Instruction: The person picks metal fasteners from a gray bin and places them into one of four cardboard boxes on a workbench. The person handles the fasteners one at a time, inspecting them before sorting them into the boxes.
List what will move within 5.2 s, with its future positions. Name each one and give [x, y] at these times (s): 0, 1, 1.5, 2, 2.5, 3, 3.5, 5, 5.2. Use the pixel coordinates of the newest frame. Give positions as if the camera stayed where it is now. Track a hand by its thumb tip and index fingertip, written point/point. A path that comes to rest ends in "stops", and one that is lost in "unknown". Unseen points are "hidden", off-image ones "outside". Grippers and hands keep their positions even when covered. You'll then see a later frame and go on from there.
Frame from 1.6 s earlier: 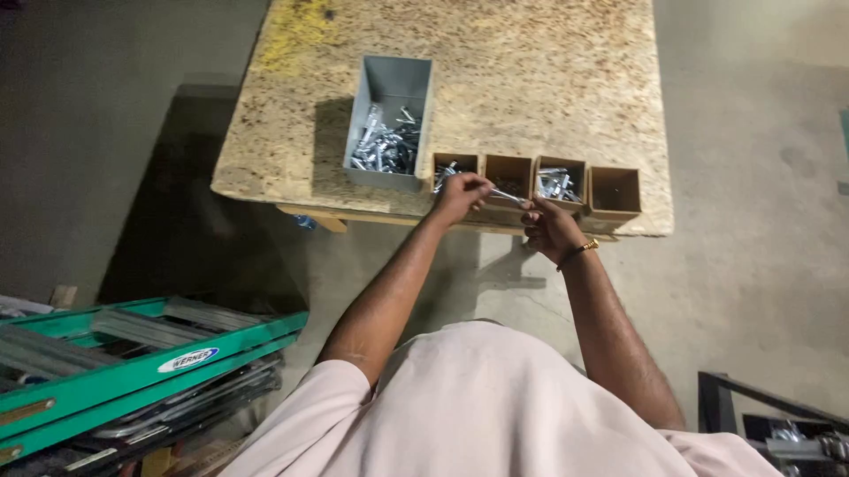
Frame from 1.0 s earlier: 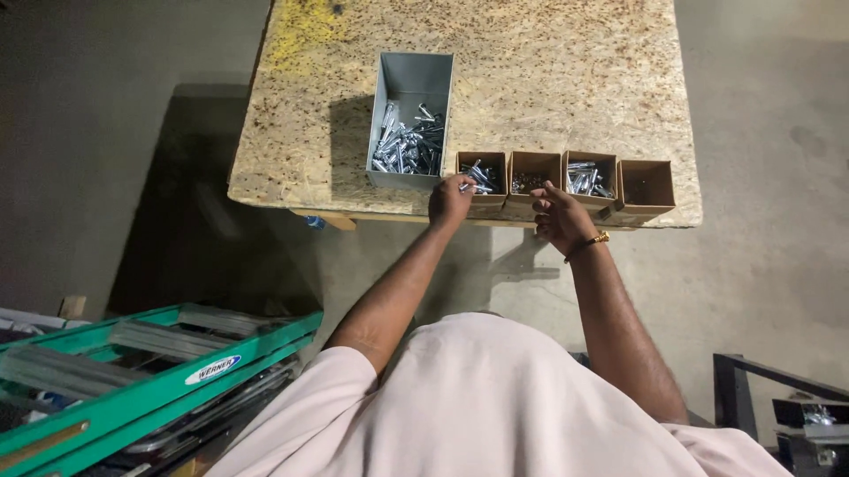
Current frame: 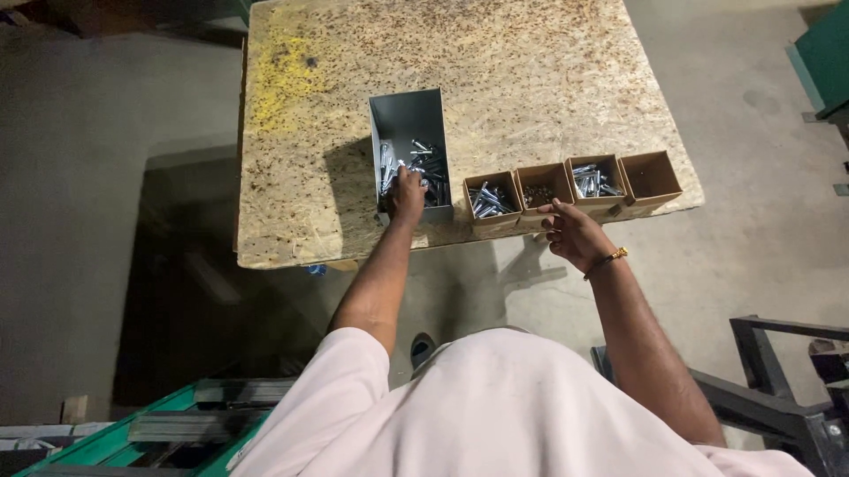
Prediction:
silver anchor bolt: [403, 167] [516, 202] [532, 204] [528, 205] [537, 226] [538, 232] [540, 235] [555, 236] [576, 237]
left hand: [426, 187]/[419, 183] [500, 193]/[506, 188] [529, 199]/[523, 195] [522, 200]/[523, 193] [530, 213]/[523, 208] [538, 224]/[530, 215] [548, 227]/[534, 215] [548, 212]/[534, 232] [540, 199]/[524, 205]
right hand: [554, 198]/[540, 208] [513, 202]/[511, 206] [539, 206]/[535, 199] [536, 202]/[527, 200] [538, 210]/[522, 214] [539, 224]/[529, 224] [540, 226]/[532, 226] [556, 231]/[552, 233] [572, 229]/[568, 232]

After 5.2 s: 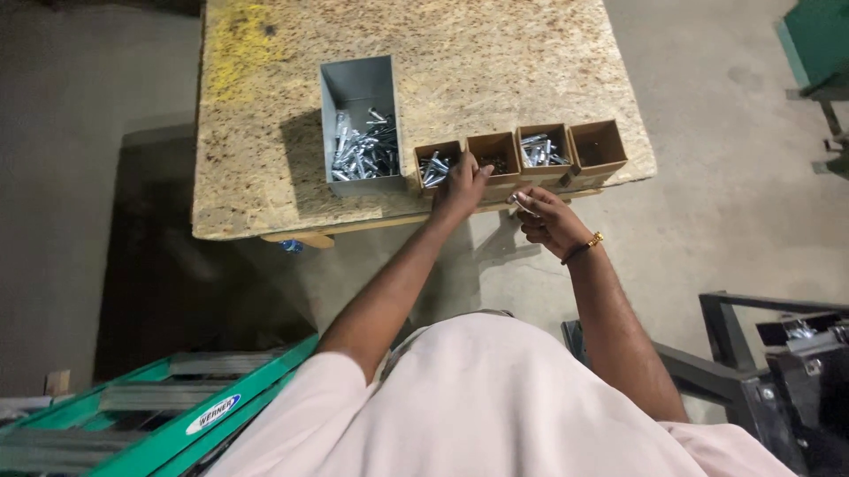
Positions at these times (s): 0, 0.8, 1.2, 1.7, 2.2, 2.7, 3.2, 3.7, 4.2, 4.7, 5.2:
silver anchor bolt: [521, 204] [571, 211] [617, 216] [626, 208] [607, 193] [564, 196] [441, 177] hidden hidden hidden hidden
silver metal sleeve: hidden hidden hidden [619, 196] [536, 151] hidden hidden hidden hidden hidden hidden
silver anchor bolt: hidden hidden hidden hidden hidden hidden hidden hidden hidden [455, 176] [481, 182]
left hand: [489, 167]/[475, 173] [574, 222]/[579, 201] [591, 187]/[591, 167] [621, 202]/[621, 188] [532, 151]/[530, 142] [561, 197]/[563, 186] [436, 175]/[436, 166] [367, 172]/[358, 165] [383, 163]/[374, 158] [447, 175]/[443, 158] [471, 176]/[475, 162]
right hand: [517, 196]/[514, 199] [569, 207]/[561, 208] [617, 208]/[608, 212] [621, 196]/[615, 196] [606, 183]/[597, 192] [571, 170]/[558, 195] [508, 169]/[495, 182] [508, 178]/[496, 188] [506, 185]/[494, 193] [476, 171]/[465, 178] [489, 173]/[485, 196]

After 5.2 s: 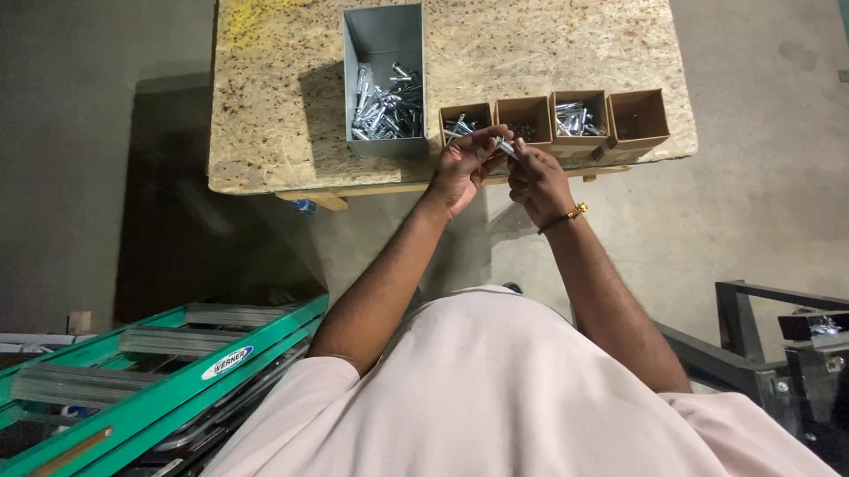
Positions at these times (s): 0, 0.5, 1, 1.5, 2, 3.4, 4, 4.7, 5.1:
silver anchor bolt: [508, 148] [536, 142] [535, 150] [533, 148] [535, 148] [549, 151] [551, 144] [544, 150] [540, 149]
left hand: [498, 141]/[504, 126] [523, 126]/[533, 117] [552, 127]/[523, 132] [538, 103]/[560, 114] [544, 108]/[554, 121] [562, 127]/[549, 129] [547, 127]/[568, 115] [544, 122]/[533, 123] [540, 116]/[527, 125]
right hand: [518, 140]/[511, 163] [545, 134]/[536, 159] [538, 138]/[529, 163] [535, 141]/[527, 163] [533, 137]/[526, 158] [555, 144]/[544, 163] [558, 147]/[548, 166] [550, 143]/[549, 159] [537, 150]/[540, 149]

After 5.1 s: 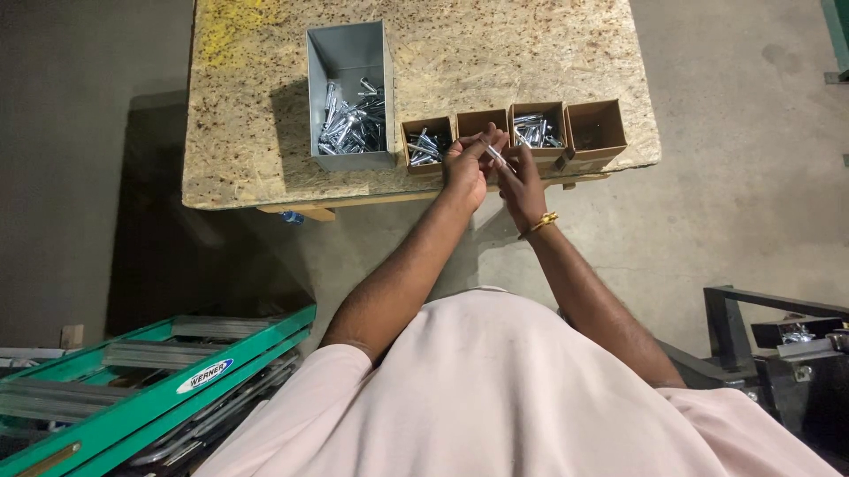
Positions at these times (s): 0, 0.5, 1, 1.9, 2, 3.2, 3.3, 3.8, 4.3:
silver anchor bolt: [499, 158] [497, 150] [505, 142] [597, 147] [618, 159] [613, 159] [614, 160] [628, 165] [599, 161]
left hand: [496, 125]/[486, 134] [488, 107]/[481, 118] [473, 83]/[463, 94] [558, 123]/[562, 106] [548, 113]/[545, 103] [495, 151]/[490, 148] [497, 152]/[491, 147] [549, 126]/[543, 128] [596, 157]/[598, 148]
right hand: [496, 159]/[499, 157] [496, 153]/[506, 154] [508, 149]/[516, 150] [601, 153]/[598, 160] [620, 164]/[615, 172] [618, 166]/[615, 173] [617, 165]/[615, 172] [631, 170]/[627, 177] [603, 154]/[595, 168]

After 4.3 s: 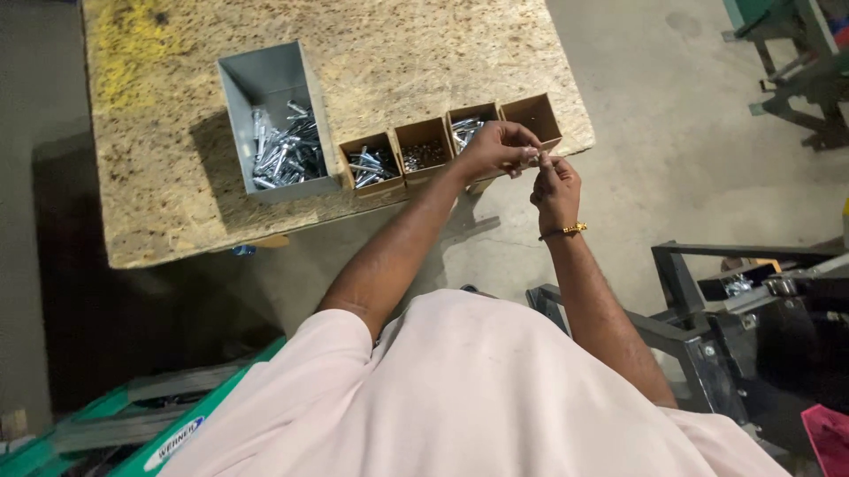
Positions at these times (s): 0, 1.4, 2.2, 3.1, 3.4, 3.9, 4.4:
silver anchor bolt: [541, 158] [355, 159] hidden hidden hidden hidden hidden
silver anchor bolt: hidden hidden [285, 154] [388, 193] [412, 206] [424, 212] [409, 210]
left hand: [537, 154]/[538, 145] [363, 160]/[363, 157] [291, 161]/[289, 157] [376, 188]/[381, 184] [394, 192]/[400, 211] [407, 210]/[409, 214] [398, 201]/[390, 205]
right hand: [544, 150]/[539, 164] [445, 149]/[440, 162] [402, 150]/[400, 160] [389, 193]/[390, 192] [413, 197]/[410, 194] [423, 204]/[418, 203] [410, 200]/[408, 199]

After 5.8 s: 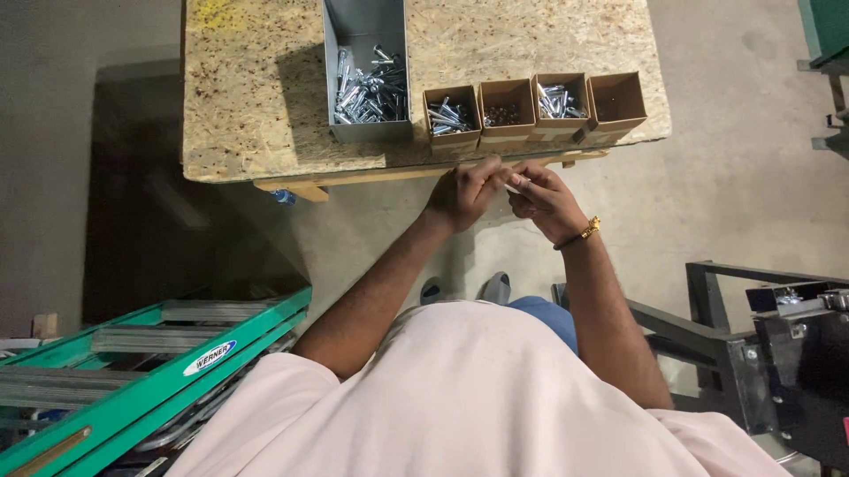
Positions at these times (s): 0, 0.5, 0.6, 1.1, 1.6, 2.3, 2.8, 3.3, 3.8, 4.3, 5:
silver anchor bolt: [512, 186] [523, 183] [524, 183] [520, 177] [516, 176] [522, 173] [548, 172] [602, 172] [650, 188] [644, 159] [615, 166]
silver metal sleeve: hidden hidden hidden hidden hidden hidden hidden hidden hidden [637, 153] [547, 99]
left hand: [505, 169]/[494, 184] [523, 162]/[517, 166] [520, 165]/[518, 171] [513, 171]/[519, 165] [507, 160]/[503, 166] [508, 144]/[494, 180] [511, 123]/[500, 125] [598, 175]/[606, 156] [635, 166]/[643, 148] [635, 163]/[642, 146] [534, 101]/[540, 87]
right hand: [514, 178]/[506, 179] [522, 179]/[519, 183] [525, 177]/[521, 182] [525, 169]/[515, 165] [510, 178]/[506, 160] [506, 177]/[513, 157] [545, 172]/[545, 166] [598, 170]/[596, 170] [648, 180]/[651, 185] [641, 155]/[641, 158] [632, 156]/[618, 164]

